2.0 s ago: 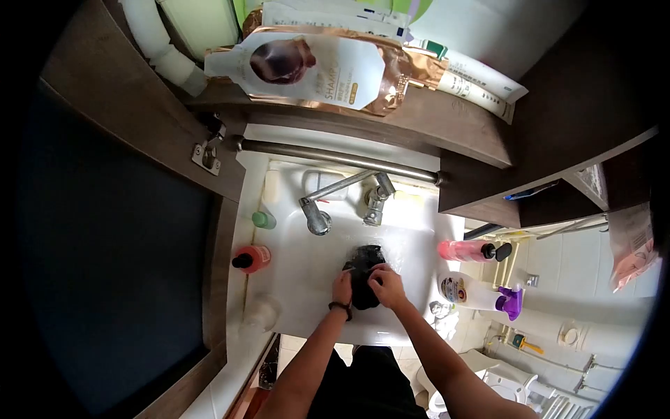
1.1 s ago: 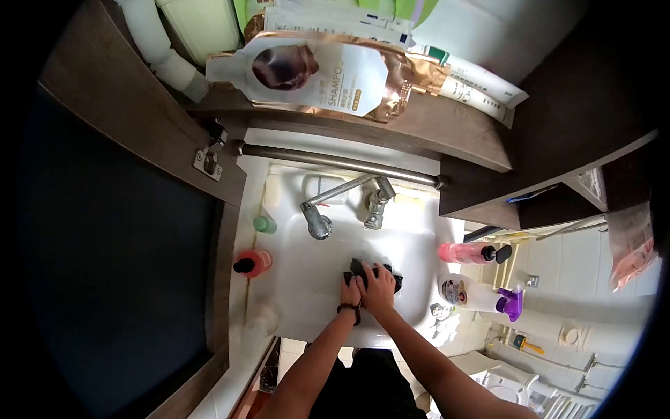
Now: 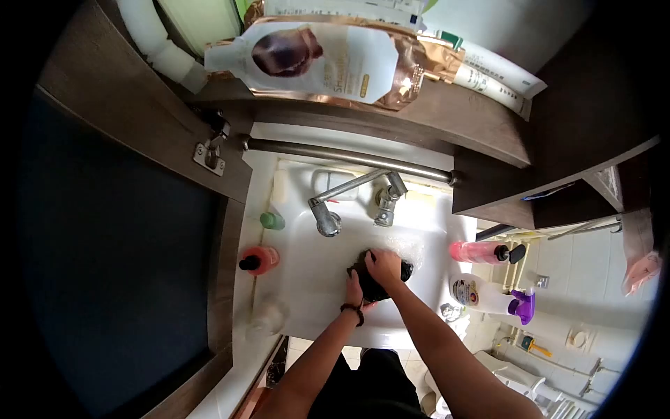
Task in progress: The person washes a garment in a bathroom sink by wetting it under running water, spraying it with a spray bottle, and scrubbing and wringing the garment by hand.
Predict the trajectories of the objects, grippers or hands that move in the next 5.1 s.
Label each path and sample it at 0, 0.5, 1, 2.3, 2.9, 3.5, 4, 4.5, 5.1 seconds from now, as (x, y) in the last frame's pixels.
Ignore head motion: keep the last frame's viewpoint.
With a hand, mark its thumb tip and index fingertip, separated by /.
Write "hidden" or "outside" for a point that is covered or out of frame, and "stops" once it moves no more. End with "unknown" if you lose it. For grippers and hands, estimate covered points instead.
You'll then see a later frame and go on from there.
black garment: (371, 279) (367, 277) (374, 287) (382, 289) (377, 289) (376, 288) (375, 282) (384, 276) (374, 286)
right hand: (367, 262)/(371, 260) (365, 262)/(373, 259) (366, 277)/(375, 265) (369, 276)/(378, 266) (374, 282)/(379, 281) (371, 283)/(376, 277) (368, 261)/(373, 268) (362, 266)/(370, 265) (364, 269)/(371, 267)

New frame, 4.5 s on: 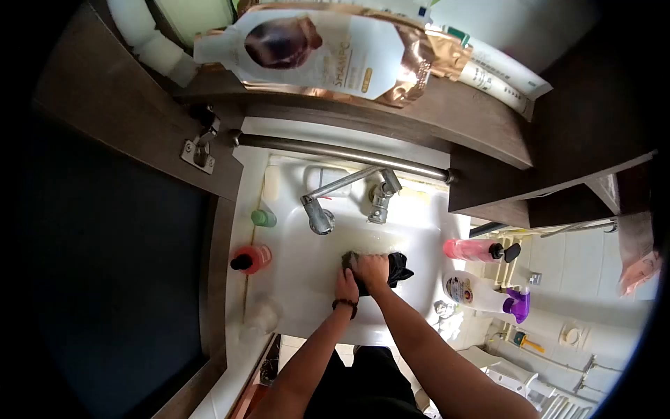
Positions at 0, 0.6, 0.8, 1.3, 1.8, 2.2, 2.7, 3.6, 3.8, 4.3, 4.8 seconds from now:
black garment: (377, 272) (367, 283) (363, 279) (367, 281) (366, 282) (362, 289) (359, 278) (367, 287) (371, 280) (370, 279) (361, 280)
right hand: (355, 263)/(363, 262) (357, 266)/(364, 264) (362, 260)/(367, 266) (358, 256)/(365, 260) (353, 271)/(363, 265) (372, 285)/(370, 273) (357, 255)/(361, 254) (363, 272)/(368, 263) (358, 269)/(366, 263) (366, 275)/(375, 263) (369, 274)/(369, 274)

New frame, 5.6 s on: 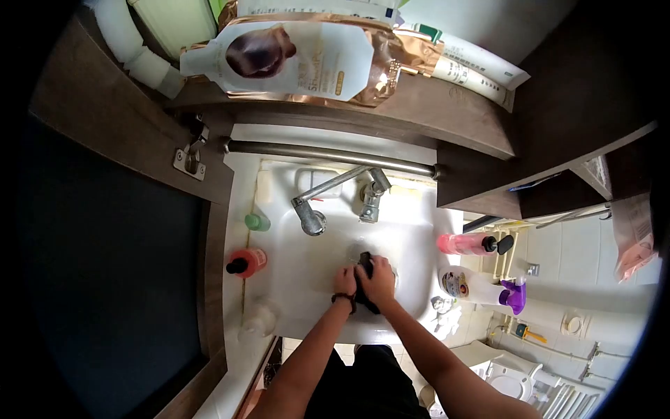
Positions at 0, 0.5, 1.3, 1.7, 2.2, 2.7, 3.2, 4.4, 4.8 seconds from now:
black garment: (365, 282) (359, 286) (366, 286) (360, 279) (364, 282) (362, 287) (366, 288) (370, 293) (383, 311)
left hand: (348, 263)/(352, 268) (335, 262)/(352, 263) (349, 267)/(349, 268) (348, 274)/(346, 267) (360, 270)/(353, 264) (355, 265)/(351, 269) (354, 275)/(350, 266) (357, 274)/(359, 273) (355, 290)/(355, 275)
right hand: (362, 265)/(370, 260) (356, 277)/(357, 270) (373, 274)/(380, 264) (360, 257)/(365, 257) (360, 272)/(364, 263) (359, 269)/(364, 265) (358, 256)/(360, 247) (392, 286)/(392, 289) (434, 285)/(428, 289)

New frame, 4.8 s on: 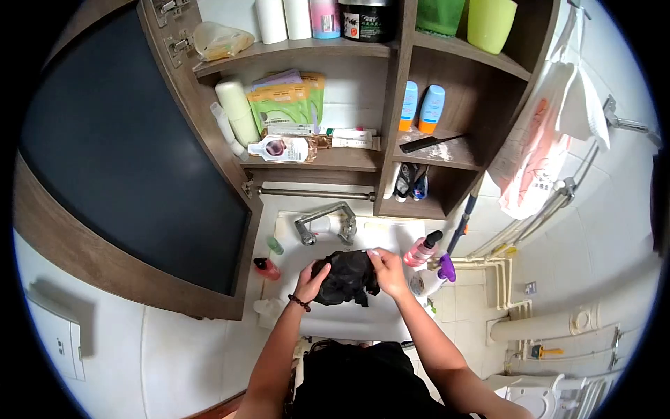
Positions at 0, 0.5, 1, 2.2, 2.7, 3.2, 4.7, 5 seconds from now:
black garment: (344, 278) (344, 273) (348, 268) (370, 269) (378, 257) (347, 254) (363, 276) (350, 287)
left hand: (326, 262)/(329, 260) (332, 273)/(319, 269) (341, 294)/(331, 268) (359, 256)/(373, 227) (375, 252)/(394, 226) (324, 260)/(315, 240) (362, 300)/(372, 294) (356, 321)/(364, 315)
right hand: (370, 254)/(371, 261) (372, 235)/(374, 245) (364, 219)/(357, 231) (378, 293)/(395, 255) (335, 273)/(334, 262) (375, 241)/(370, 239) (375, 246)/(346, 265) (356, 254)/(340, 281)

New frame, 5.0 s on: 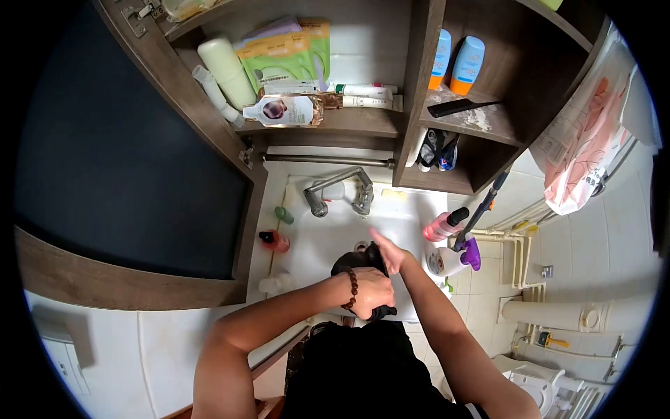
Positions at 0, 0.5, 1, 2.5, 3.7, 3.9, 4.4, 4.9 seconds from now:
black garment: (363, 267) (365, 251) (360, 250) (353, 236) (379, 277) (366, 270) (365, 275) (383, 261)
left hand: (367, 309)/(376, 303) (355, 253)/(356, 245) (349, 250)/(354, 247) (355, 225)/(358, 227) (382, 279)/(376, 271) (353, 259)/(348, 261) (357, 269)/(368, 270) (371, 255)/(379, 267)
right hand: (371, 228)/(354, 256) (370, 238)/(368, 238) (371, 231)/(377, 230) (351, 236)/(358, 232) (386, 265)/(382, 265) (383, 269)/(380, 263) (380, 277)/(376, 268) (388, 249)/(390, 241)

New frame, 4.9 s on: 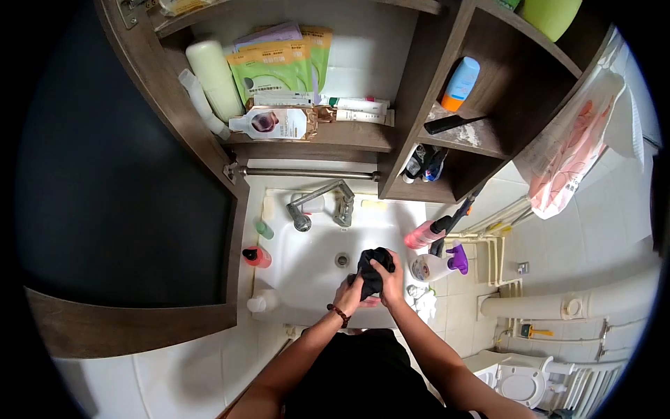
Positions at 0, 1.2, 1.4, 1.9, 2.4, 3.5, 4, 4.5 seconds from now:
black garment: (372, 272) (391, 283) (383, 277) (369, 301) (364, 295) (336, 234) (348, 244) (352, 277)
left hand: (360, 267)/(367, 277) (402, 299)/(396, 295) (400, 311)/(394, 306) (378, 345)/(382, 341) (379, 327)/(379, 324) (347, 231)/(358, 236) (358, 245)/(367, 252) (352, 262)/(356, 264)
right hand: (376, 260)/(377, 252) (393, 251)/(395, 262) (384, 261)/(366, 254) (349, 270)/(353, 300) (341, 290)/(352, 291) (339, 261)/(337, 254) (345, 279)/(342, 273) (365, 271)/(367, 266)

